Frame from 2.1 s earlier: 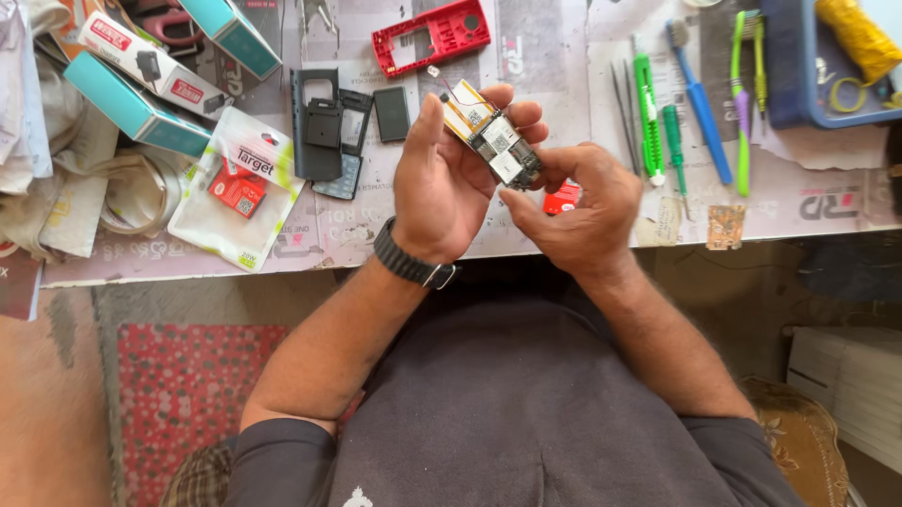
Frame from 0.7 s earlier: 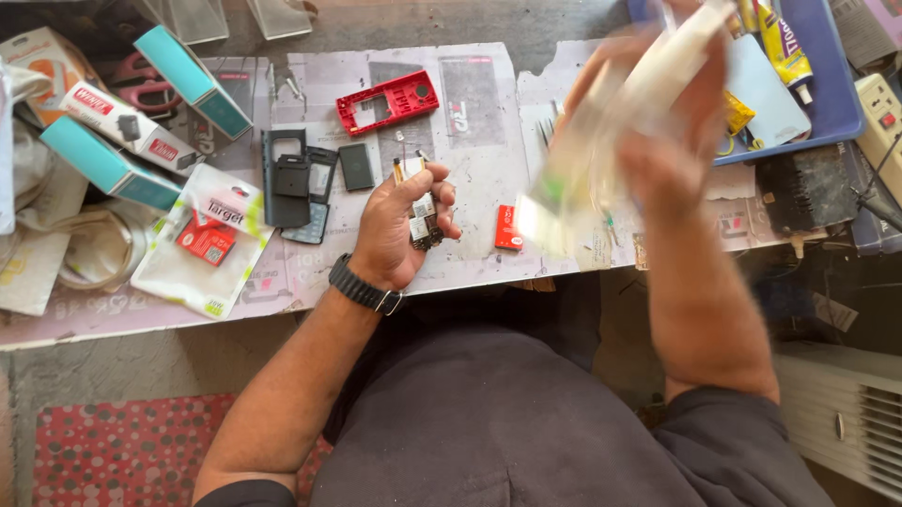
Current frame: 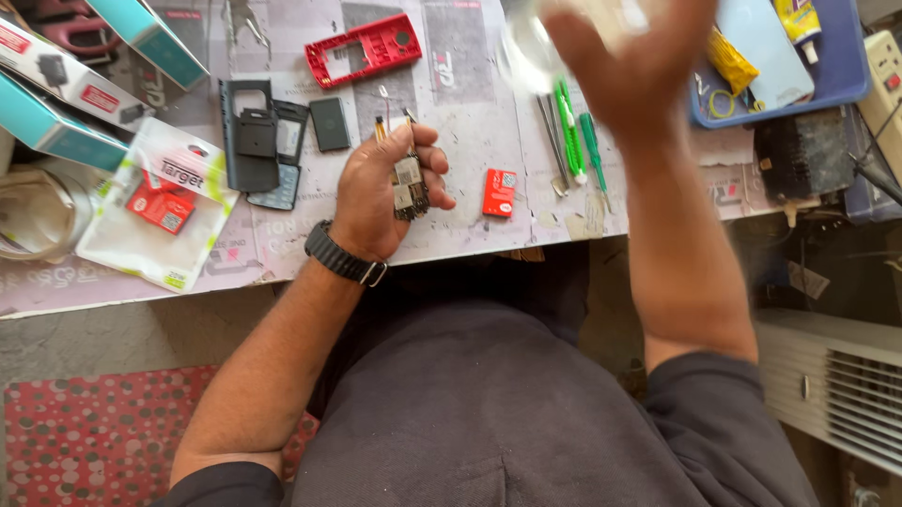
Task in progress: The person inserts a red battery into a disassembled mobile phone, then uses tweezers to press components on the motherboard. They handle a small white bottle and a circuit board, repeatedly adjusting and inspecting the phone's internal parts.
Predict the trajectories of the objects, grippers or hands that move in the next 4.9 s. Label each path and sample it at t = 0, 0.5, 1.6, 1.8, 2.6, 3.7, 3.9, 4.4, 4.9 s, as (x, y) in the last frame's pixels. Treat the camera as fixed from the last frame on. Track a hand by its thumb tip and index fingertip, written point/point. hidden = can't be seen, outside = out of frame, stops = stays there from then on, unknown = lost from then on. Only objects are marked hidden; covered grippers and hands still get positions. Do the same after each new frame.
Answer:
phone circuit board with screen: (403, 172) (412, 171) (413, 194) (406, 194) (409, 177) (411, 192) (410, 196) (404, 188) (406, 186)
red phone battery: (499, 193) (499, 193) (411, 167) (408, 173) (420, 197) (401, 162) (402, 177) (401, 182) (403, 184)
clear spray bottle with white nozzle: (536, 131) (517, 45) stops
left hand: (399, 126)/(429, 136) (387, 124)/(437, 141) (370, 124)/(449, 143) (366, 121)/(443, 142) (358, 127)/(450, 144) (363, 125)/(447, 142) (360, 134)/(442, 136) (351, 123)/(447, 148) (351, 125)/(447, 150)

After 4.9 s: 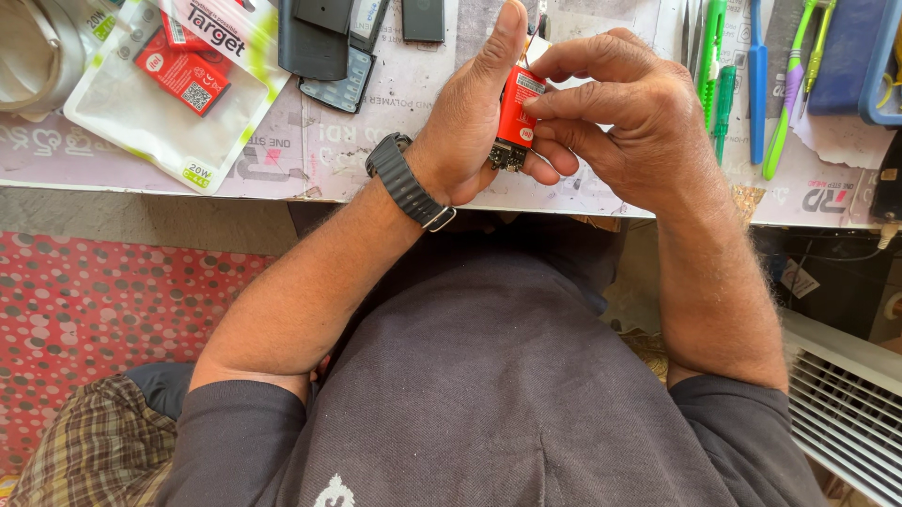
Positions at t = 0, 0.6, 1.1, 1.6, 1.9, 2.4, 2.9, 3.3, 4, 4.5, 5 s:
phone circuit board with screen: (517, 110) (515, 112) (511, 112) (517, 106) (533, 120) (585, 91) (623, 85) (641, 69) (643, 60) (642, 64) (636, 65)
red phone battery: (521, 107) (519, 110) (514, 112) (520, 110) (536, 119) (591, 94) (641, 75) hidden hidden hidden hidden
left hand: (492, 2)/(572, 74) (491, 3)/(569, 82) (487, 15)/(564, 58) (505, 5)/(568, 57) (550, 7)/(590, 66) (566, 45)/(604, 78) (607, 71)/(597, 83) (625, 60)/(571, 75) (627, 73)/(605, 59) (628, 76)/(600, 65) (629, 78)/(579, 87)
right hand: (530, 130)/(528, 109) (523, 134)/(523, 109) (524, 160)/(526, 115) (528, 147)/(545, 103) (547, 156)/(587, 100) (593, 152)/(669, 88) (654, 148)/(690, 86) (659, 127)/(669, 89) (667, 119)/(644, 65) (666, 121)/(642, 69) (648, 129)/(642, 83)

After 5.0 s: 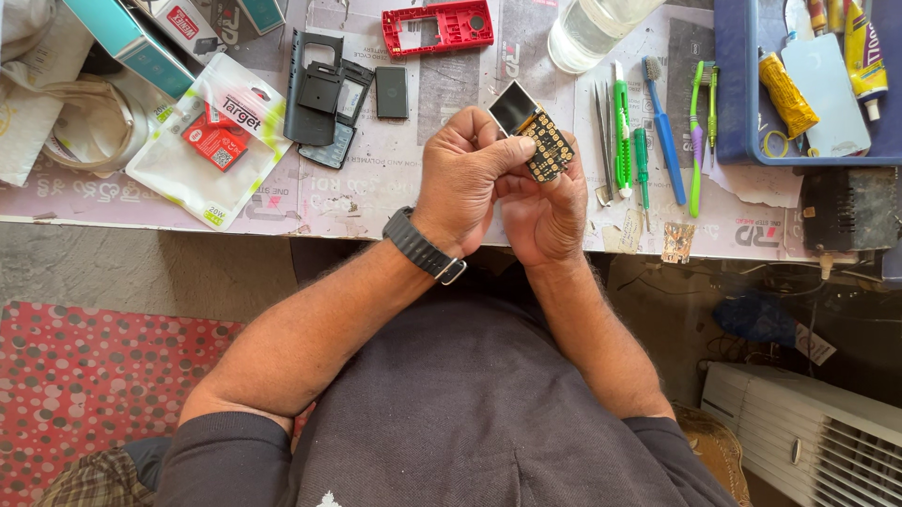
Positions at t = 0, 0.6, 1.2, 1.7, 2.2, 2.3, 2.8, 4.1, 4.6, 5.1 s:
phone circuit board with screen: (531, 131) (480, 143) (481, 144) (483, 146) (484, 144) (483, 145) (481, 149) stops
metal tweezers: (603, 138) (603, 138) (606, 117) (572, 153) (541, 166) (542, 166) (614, 148) (576, 201) (574, 199) (570, 194)
left hand: (526, 139)/(491, 148) (481, 159)/(445, 168) (482, 160)/(445, 169) (485, 164)/(449, 171) (485, 162)/(452, 169) (485, 162)/(451, 169) (484, 168)/(447, 174) stops
right hand: (549, 173)/(546, 144) (528, 165)/(528, 156) (603, 132)/(615, 102) (554, 155)/(569, 145) (563, 149)/(547, 145) (570, 136)/(558, 136) (574, 164)/(593, 131) (526, 184)/(545, 179) (521, 178)/(542, 175) (507, 159)/(529, 154)

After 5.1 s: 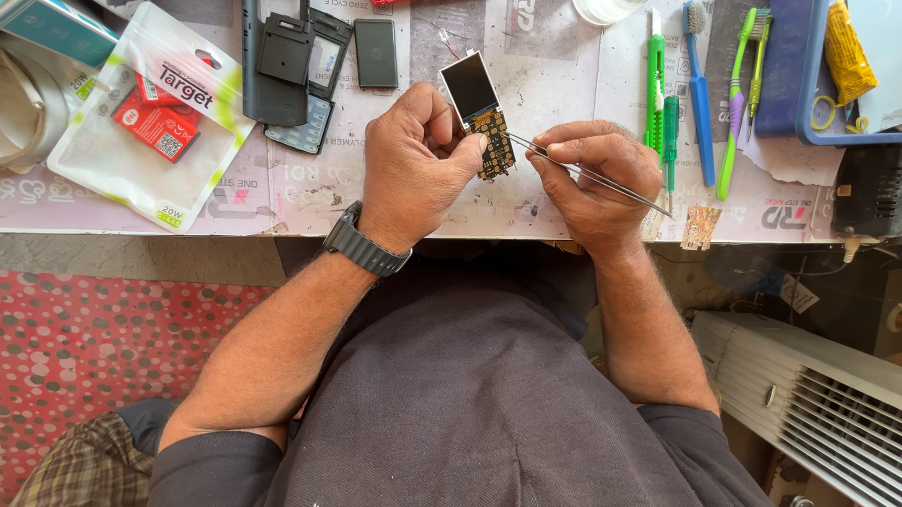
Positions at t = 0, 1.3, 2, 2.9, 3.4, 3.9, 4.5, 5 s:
right hand: (514, 132)/(543, 130) (522, 143)/(550, 139) (526, 150)/(553, 146) (525, 146)/(553, 141) (519, 140)/(551, 137) (522, 145)/(551, 142) stops

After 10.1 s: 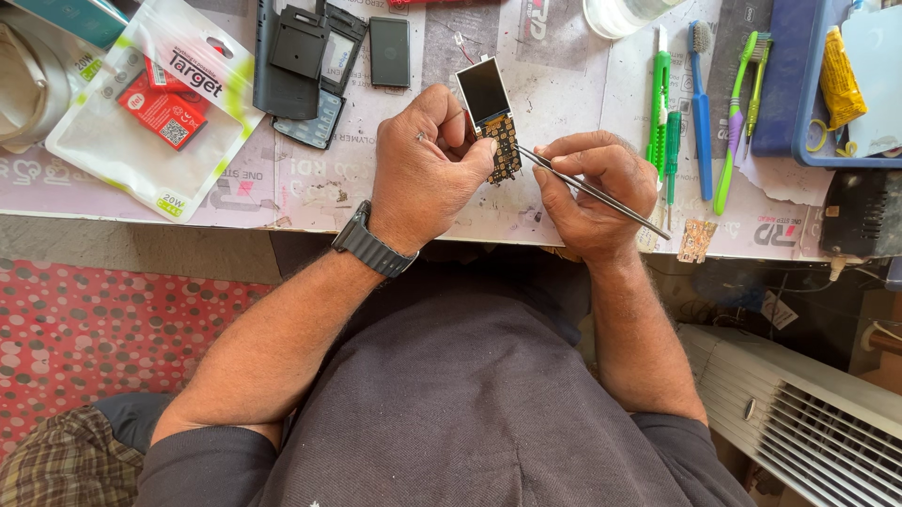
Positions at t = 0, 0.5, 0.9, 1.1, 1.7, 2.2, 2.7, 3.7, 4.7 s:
metal tweezers: (593, 193) (591, 195) (591, 195) (591, 198) (591, 193) (591, 194) (622, 181) (601, 162) (592, 154)
right hand: (531, 154)/(557, 155) (530, 156)/(556, 158) (535, 161)/(559, 165) (530, 160)/(555, 165) (529, 154)/(555, 159) (534, 163)/(559, 165) (565, 155)/(597, 146) (556, 137)/(580, 126) (553, 134)/(571, 113)

